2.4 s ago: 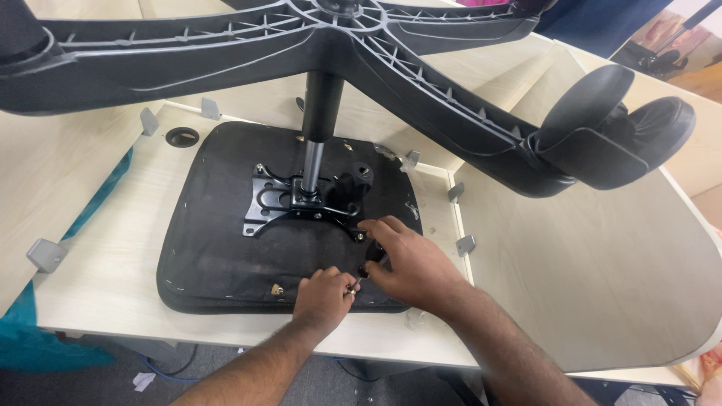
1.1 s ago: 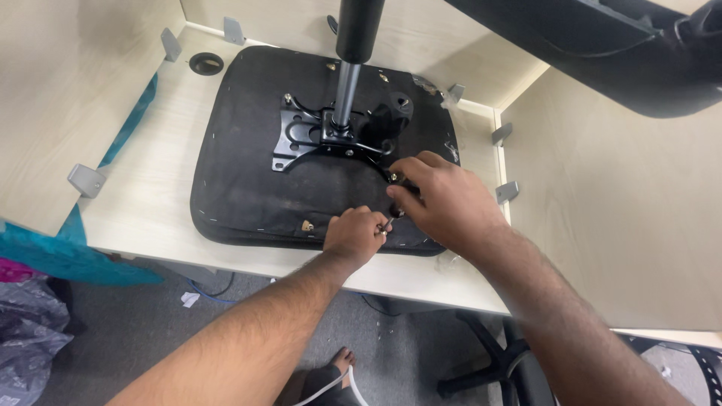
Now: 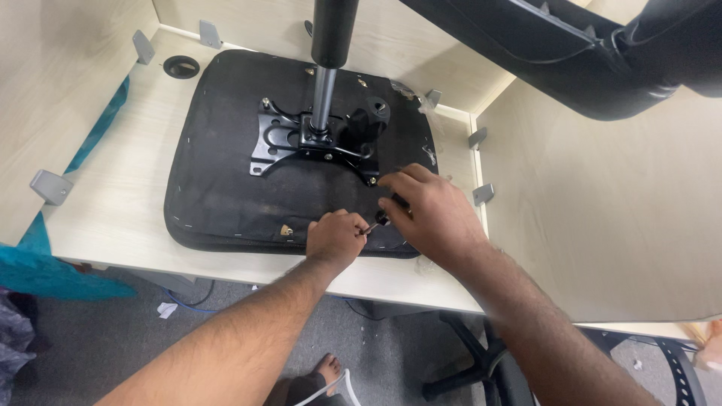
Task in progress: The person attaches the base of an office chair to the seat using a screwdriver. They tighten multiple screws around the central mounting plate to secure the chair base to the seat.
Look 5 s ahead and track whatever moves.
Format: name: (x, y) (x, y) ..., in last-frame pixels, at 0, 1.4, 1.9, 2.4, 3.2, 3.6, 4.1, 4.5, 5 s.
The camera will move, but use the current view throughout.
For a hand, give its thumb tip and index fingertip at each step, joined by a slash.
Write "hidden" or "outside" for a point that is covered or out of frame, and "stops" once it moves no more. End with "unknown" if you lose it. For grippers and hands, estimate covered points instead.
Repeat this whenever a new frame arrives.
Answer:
right hand: (388, 207)/(383, 181) (389, 209)/(384, 167) (386, 214)/(381, 165) (382, 211)/(381, 162) (390, 208)/(385, 171) (391, 205)/(393, 183) (388, 203)/(394, 175) (392, 202)/(392, 164) (383, 202)/(383, 151)

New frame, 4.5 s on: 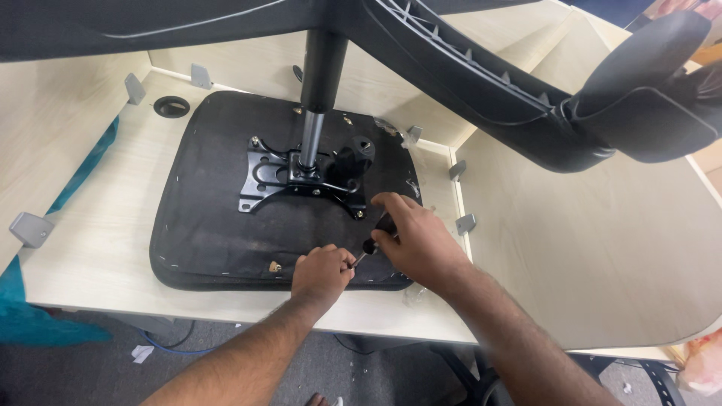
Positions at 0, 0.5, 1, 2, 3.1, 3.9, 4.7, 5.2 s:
right hand: (379, 236)/(378, 200) (370, 236)/(370, 187) (370, 236)/(369, 191) (378, 242)/(367, 204) (369, 242)/(364, 203) (370, 240)/(367, 197) (370, 238)/(367, 202) (373, 242)/(363, 212)

